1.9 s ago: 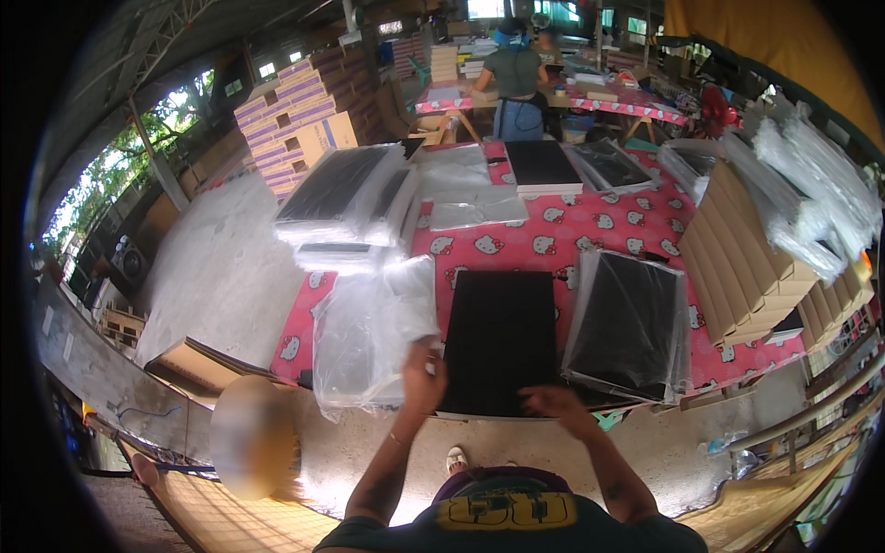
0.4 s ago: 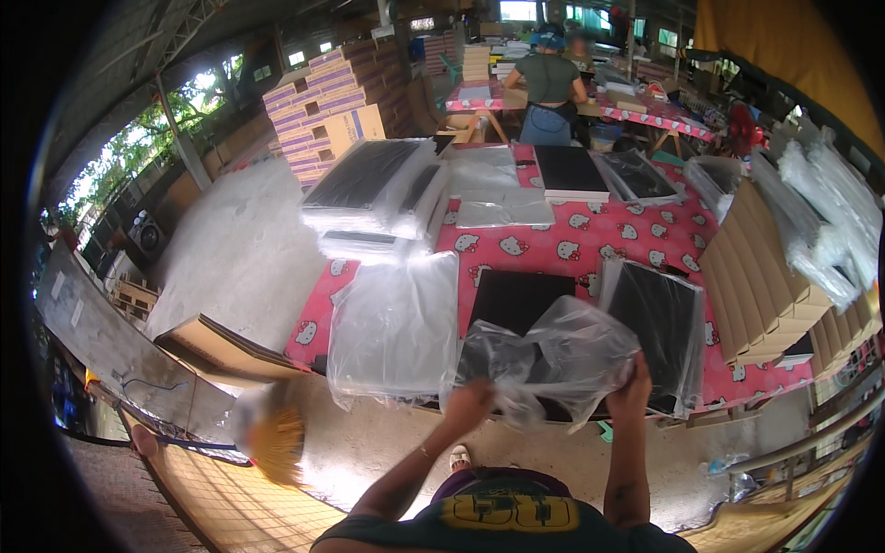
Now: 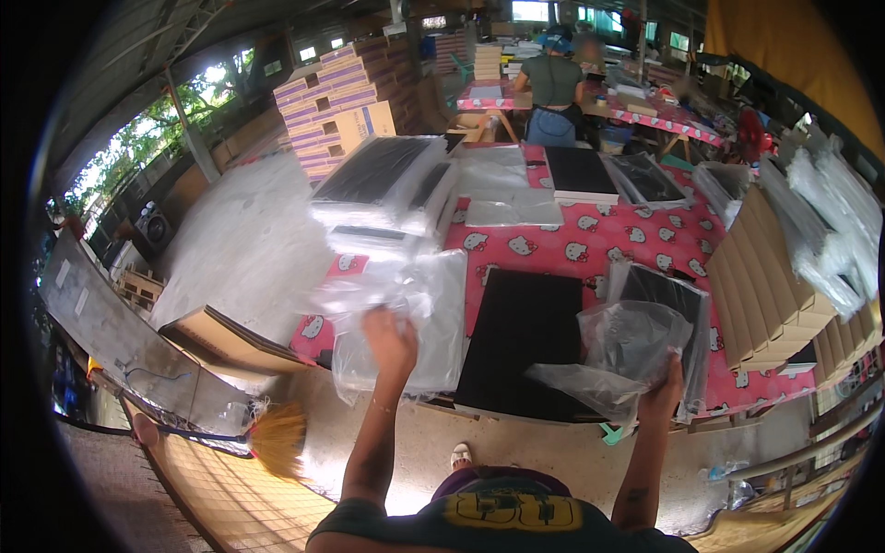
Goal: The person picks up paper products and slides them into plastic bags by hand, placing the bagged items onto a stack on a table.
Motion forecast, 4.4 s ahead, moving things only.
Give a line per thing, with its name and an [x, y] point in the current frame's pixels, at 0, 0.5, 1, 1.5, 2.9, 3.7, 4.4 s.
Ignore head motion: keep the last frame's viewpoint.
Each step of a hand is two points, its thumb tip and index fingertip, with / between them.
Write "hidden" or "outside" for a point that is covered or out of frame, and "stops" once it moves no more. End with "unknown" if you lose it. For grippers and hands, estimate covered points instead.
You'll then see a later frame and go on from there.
clear plastic bag: [622, 357] [539, 382] [526, 387] [480, 410] [504, 376] [465, 378] [515, 396]
clear plastic bag: [380, 293] [398, 326] stops
left hand: [411, 323]/[387, 303] [512, 402]/[513, 389] [458, 337]/[453, 351] [527, 395]/[523, 386] [451, 329]/[455, 343] [510, 383]/[503, 369] [526, 395]/[524, 387]
right hand: [681, 358]/[670, 349] [552, 413]/[550, 404] [595, 383]/[591, 386] [544, 400]/[543, 398] [574, 401]/[571, 393] [549, 392]/[544, 389] [556, 392]/[549, 376]

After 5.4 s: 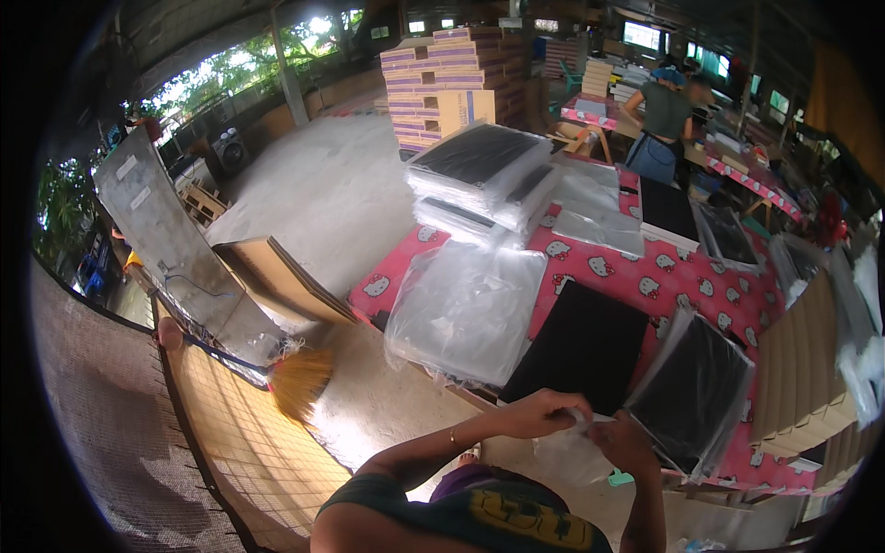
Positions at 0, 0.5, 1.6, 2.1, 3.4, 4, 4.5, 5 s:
clear plastic bag: [574, 445] [573, 422] [540, 405] [540, 420] [564, 432] [589, 302] [604, 275] [664, 315]
black and white paper board: [579, 348] [579, 348] [579, 348] [579, 348] [578, 367] [600, 296] [608, 281] [663, 317]
left hand: [571, 434]/[594, 415] [521, 389]/[512, 385] [506, 371]/[509, 382] [489, 375]/[496, 384] [512, 409]/[518, 395] [498, 288]/[510, 275] [515, 341]/[518, 345] [583, 359]/[582, 363]
right hand: [594, 441]/[599, 434] [620, 450]/[631, 443] [622, 436]/[611, 426] [620, 449]/[611, 437] [622, 467]/[638, 441] [674, 342]/[670, 329] [625, 378]/[622, 376] [679, 406]/[683, 395]

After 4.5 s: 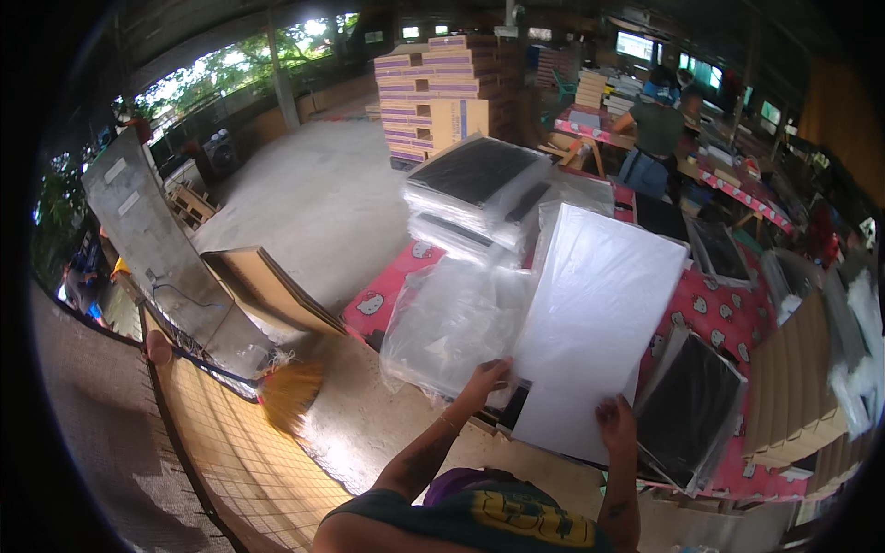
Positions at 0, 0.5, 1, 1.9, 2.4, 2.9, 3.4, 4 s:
clear plastic bag: [597, 297] [652, 338] [684, 405] stops
black and white paper board: [600, 301] [653, 338] [686, 405] stops
clear plastic bag: [454, 329] [454, 329] [460, 325] [559, 393] [555, 395] [547, 375] [535, 372] [539, 374]
left hand: [508, 364]/[510, 367] [578, 381]/[577, 384] [447, 351]/[443, 329] [522, 352]/[513, 361] [506, 333]/[499, 349] [489, 345]/[486, 347] [471, 370]/[463, 365] [485, 339]/[478, 354]
right hand: [618, 396]/[615, 394] [673, 422]/[676, 411] [700, 468]/[707, 463] [623, 404]/[620, 410] [615, 416]/[630, 404] [576, 429]/[593, 412] [600, 367]/[612, 359] [571, 376]/[583, 371]

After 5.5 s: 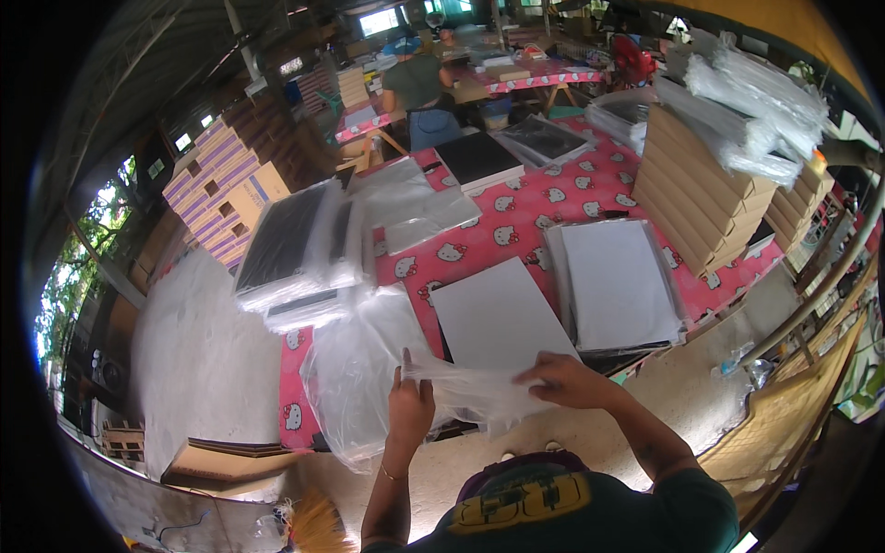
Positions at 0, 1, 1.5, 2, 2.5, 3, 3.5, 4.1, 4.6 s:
clear plastic bag: [477, 390] [489, 414] [491, 417] [512, 406] [533, 412] [532, 417] [470, 325] [446, 275] [512, 269]
black and white paper board: [501, 329] [501, 329] [501, 329] [501, 329] [506, 341] [503, 357] [462, 320] [454, 276] [512, 272]
left hand: [426, 382]/[417, 367] [406, 373]/[412, 370] [411, 384]/[423, 384] [422, 404]/[430, 399] [474, 432]/[466, 418] [464, 437]/[459, 425] [353, 358]/[365, 340] [412, 373]/[419, 373] [463, 351]/[466, 346]
right hand: [542, 389]/[521, 374] [553, 395]/[555, 402] [551, 412]/[549, 420] [582, 395]/[569, 395] [585, 396]/[584, 371] [591, 392]/[585, 375] [591, 291]/[571, 269] [548, 322]/[542, 319] [585, 323]/[585, 310]

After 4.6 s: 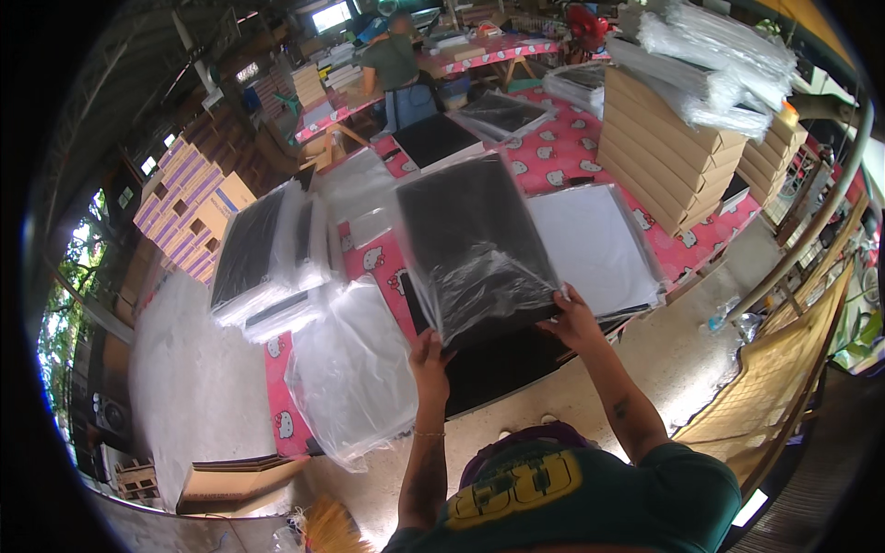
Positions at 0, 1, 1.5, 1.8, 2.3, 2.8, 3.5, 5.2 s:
clear plastic bag: [473, 249] [584, 254] stops
black and white paper board: [474, 252] [584, 254] stops
clear plastic bag: [351, 373] [358, 367] [355, 370] [367, 385] [371, 388] [384, 394] [446, 393] [487, 387]
left hand: [435, 339]/[437, 333] [377, 400]/[370, 398] [368, 381]/[370, 381] [454, 374]/[445, 360] [432, 374]/[429, 376] [465, 383]/[456, 376] [412, 376]/[416, 376] [468, 387]/[461, 380]
right hand: [556, 295]/[555, 282] [645, 286]/[660, 277] [526, 338]/[524, 332] [454, 378]/[440, 373] [482, 357]/[476, 364] [476, 371]/[471, 373] [493, 365]/[489, 358] [514, 365]/[516, 349]

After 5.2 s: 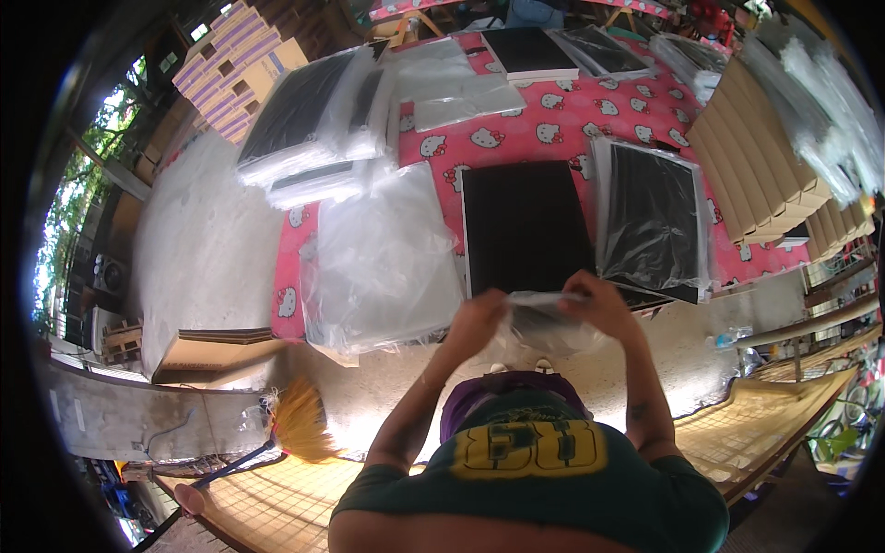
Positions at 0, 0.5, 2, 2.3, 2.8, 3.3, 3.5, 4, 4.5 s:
clear plastic bag: [542, 321] [519, 291] [553, 313] [581, 314] [548, 312] [565, 309] [579, 318] [537, 344] [552, 328]
left hand: [508, 310]/[503, 300] [465, 264]/[456, 252] [479, 303]/[486, 299] [536, 304]/[542, 295] [462, 249]/[489, 260] [490, 289]/[506, 291] [501, 328]/[512, 323] [469, 339]/[462, 320] [481, 341]/[478, 315]
right hand: [564, 304]/[570, 288] [574, 282]/[563, 279] [622, 294]/[623, 300] [629, 310]/[611, 309] [611, 325]/[602, 333] [638, 293]/[619, 301] [658, 290]/[633, 292] [599, 331]/[599, 308] [621, 316]/[617, 304]

